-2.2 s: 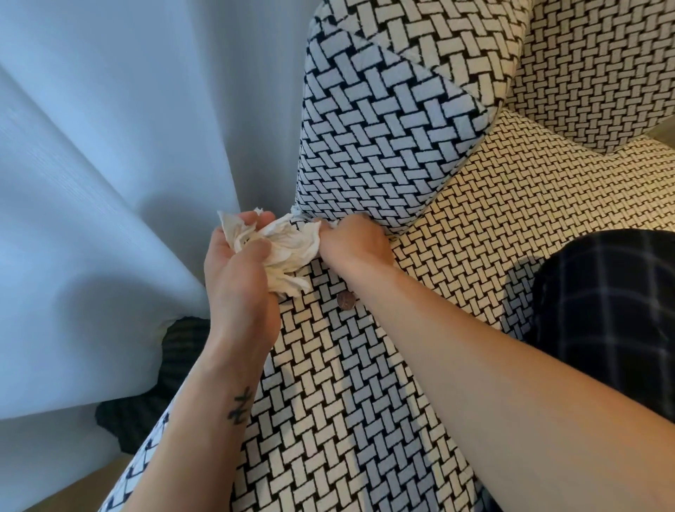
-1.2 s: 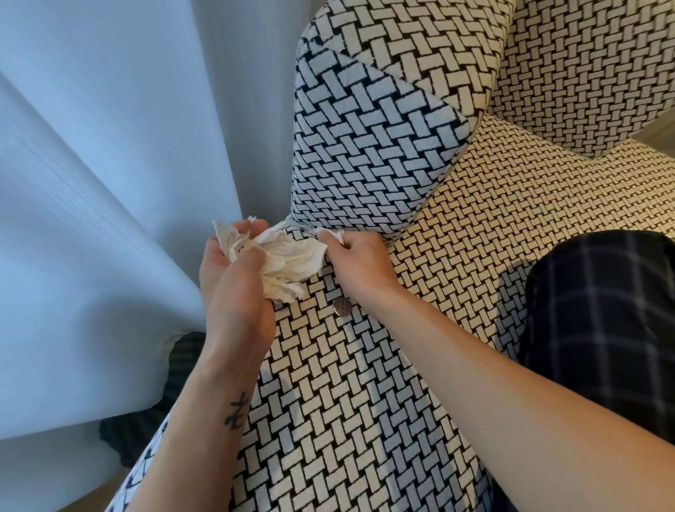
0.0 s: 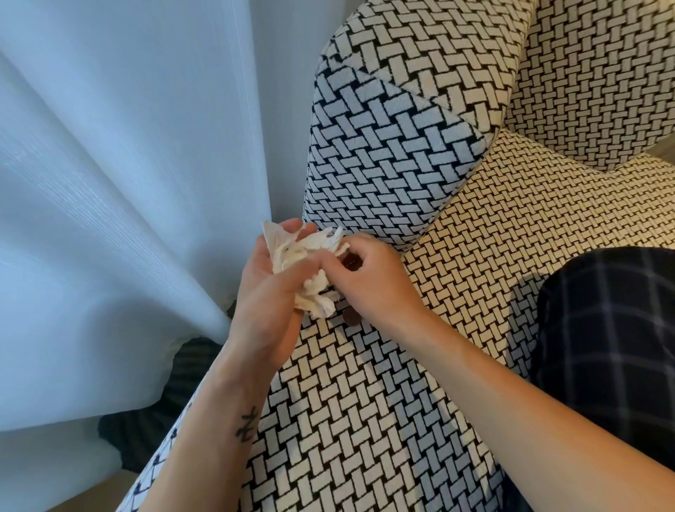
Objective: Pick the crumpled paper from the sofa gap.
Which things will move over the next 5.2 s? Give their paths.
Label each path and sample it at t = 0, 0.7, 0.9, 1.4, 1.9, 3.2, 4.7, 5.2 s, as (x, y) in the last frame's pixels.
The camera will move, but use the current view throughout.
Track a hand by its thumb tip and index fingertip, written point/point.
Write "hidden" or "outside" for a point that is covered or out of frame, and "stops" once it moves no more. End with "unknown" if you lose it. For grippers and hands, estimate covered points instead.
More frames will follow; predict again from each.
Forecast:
bunch of crumpled white paper: (301, 264) (276, 257) (272, 259) (267, 256) (265, 256) (289, 263) (275, 262) (279, 261)
left hand: (315, 261)/(306, 225) (275, 273)/(257, 224) (274, 276)/(255, 227) (269, 275)/(245, 227) (268, 273)/(246, 228) (286, 255)/(285, 222) (269, 247)/(260, 237) (275, 250)/(267, 239)
right hand: (318, 250)/(321, 262) (338, 239)/(312, 221) (339, 238)/(302, 218) (332, 243)/(297, 213) (324, 230)/(301, 215) (295, 263)/(296, 262) (307, 267)/(309, 244) (303, 248)/(299, 248)

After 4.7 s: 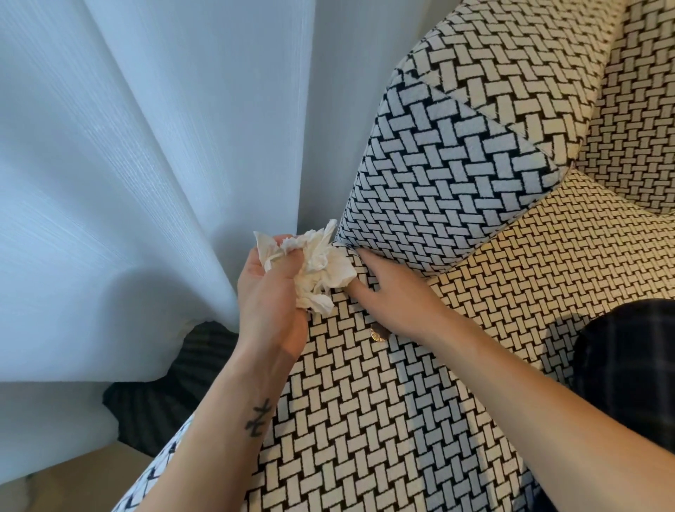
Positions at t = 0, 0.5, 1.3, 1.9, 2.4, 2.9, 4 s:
bunch of crumpled white paper: (311, 267) (316, 267) (332, 276) (371, 278) (395, 290) (563, 271) outside
small coin: (380, 331) (380, 331) (380, 331) (423, 326) (467, 320) outside outside
left hand: (307, 251)/(300, 240) (313, 254)/(308, 243) (325, 262)/(323, 250) (367, 261)/(367, 249) (389, 274)/(390, 263) (574, 259)/(543, 237) outside
right hand: (341, 276)/(343, 252) (338, 255)/(332, 254) (372, 290)/(361, 251) (381, 328)/(390, 319) (471, 310)/(466, 300) outside outside

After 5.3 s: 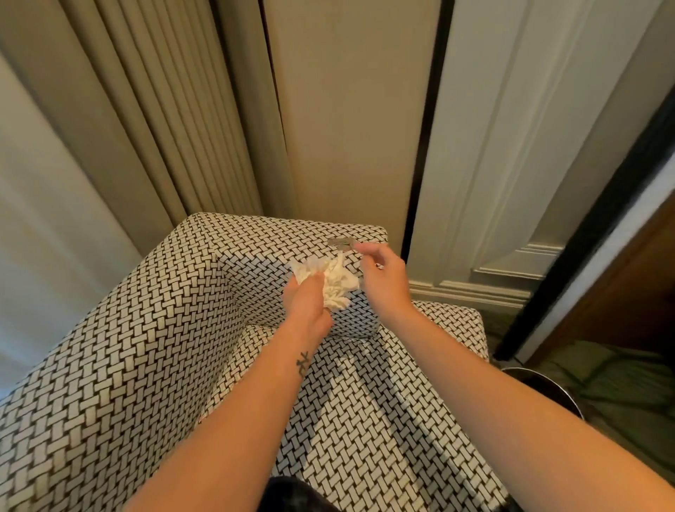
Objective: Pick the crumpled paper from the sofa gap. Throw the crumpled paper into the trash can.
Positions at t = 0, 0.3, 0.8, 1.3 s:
bunch of crumpled white paper: (331, 280) (396, 317) (516, 395) (549, 407)
left hand: (327, 278)/(321, 269) (403, 320)/(394, 300) (510, 375)/(511, 361) (537, 389)/(537, 376)
right hand: (365, 257)/(353, 247) (415, 309)/(413, 292) (537, 385)/(525, 369) (573, 404)/(561, 385)

